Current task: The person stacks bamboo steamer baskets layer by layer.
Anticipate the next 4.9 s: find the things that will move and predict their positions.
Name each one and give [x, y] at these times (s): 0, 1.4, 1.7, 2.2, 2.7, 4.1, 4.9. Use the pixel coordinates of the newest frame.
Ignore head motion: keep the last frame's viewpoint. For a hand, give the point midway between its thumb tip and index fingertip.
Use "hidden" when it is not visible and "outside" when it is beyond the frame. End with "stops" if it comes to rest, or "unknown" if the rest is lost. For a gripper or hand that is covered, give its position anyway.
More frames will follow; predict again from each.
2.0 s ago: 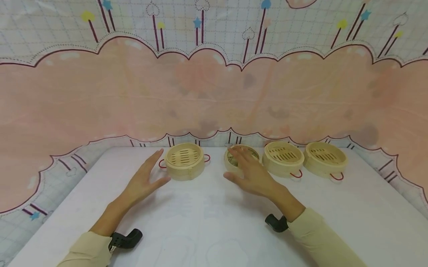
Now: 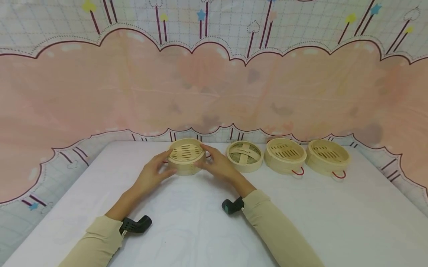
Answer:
bamboo steamer basket with red handles: [187, 156] [188, 158] [193, 159] [203, 167] [210, 176] [215, 191] [215, 194]
left hand: [170, 160] [170, 161] [173, 162] [182, 171] [188, 181] [194, 195] [191, 193]
right hand: [193, 153] [195, 155] [200, 157] [211, 167] [221, 177] [228, 191] [231, 190]

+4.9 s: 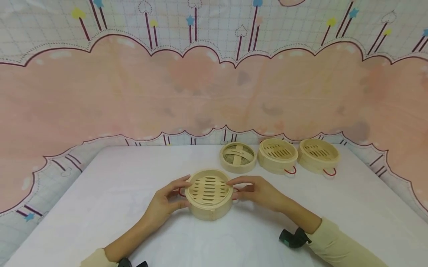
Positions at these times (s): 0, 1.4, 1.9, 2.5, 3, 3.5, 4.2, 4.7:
bamboo steamer basket with red handles: [278, 156] [276, 155] [276, 155] [276, 154] [277, 154] [278, 152] [278, 145] [268, 145]
right hand: [226, 190] [281, 156] [278, 159] [278, 159] [279, 159] [281, 156] [282, 150] [274, 150]

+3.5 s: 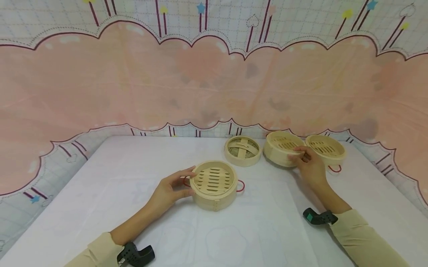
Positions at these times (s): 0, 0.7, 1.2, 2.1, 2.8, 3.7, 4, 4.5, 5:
bamboo steamer basket with red handles: [284, 149] [285, 142] [275, 141] [252, 142] [241, 142] [228, 150] [229, 151] [224, 157] [219, 163]
right hand: [287, 153] [288, 147] [280, 146] [260, 147] [250, 148] [240, 156] [240, 157] [235, 162] [229, 168]

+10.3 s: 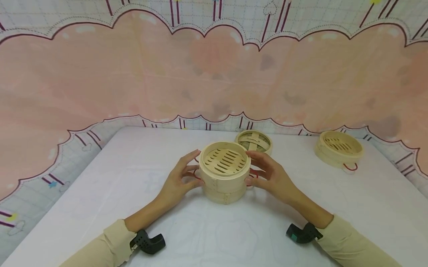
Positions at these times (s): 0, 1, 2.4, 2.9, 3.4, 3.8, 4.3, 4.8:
right hand: [242, 166] [245, 162] [245, 162] [245, 160] [245, 160] [247, 158] [285, 136] [322, 132]

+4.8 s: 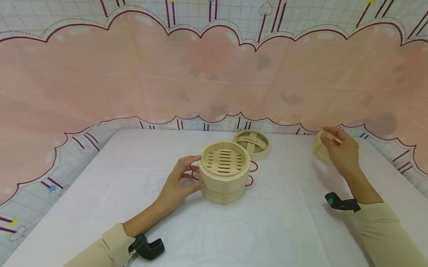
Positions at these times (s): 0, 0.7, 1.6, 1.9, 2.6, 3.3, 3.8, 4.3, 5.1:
bamboo steamer basket with red handles: [334, 148] [334, 148] [337, 150] [336, 151] [336, 148] [334, 146] [323, 138] [313, 131] [296, 125]
right hand: [319, 130] [339, 138] [334, 149] [335, 153] [336, 152] [336, 150] [326, 143] [316, 137] [304, 132]

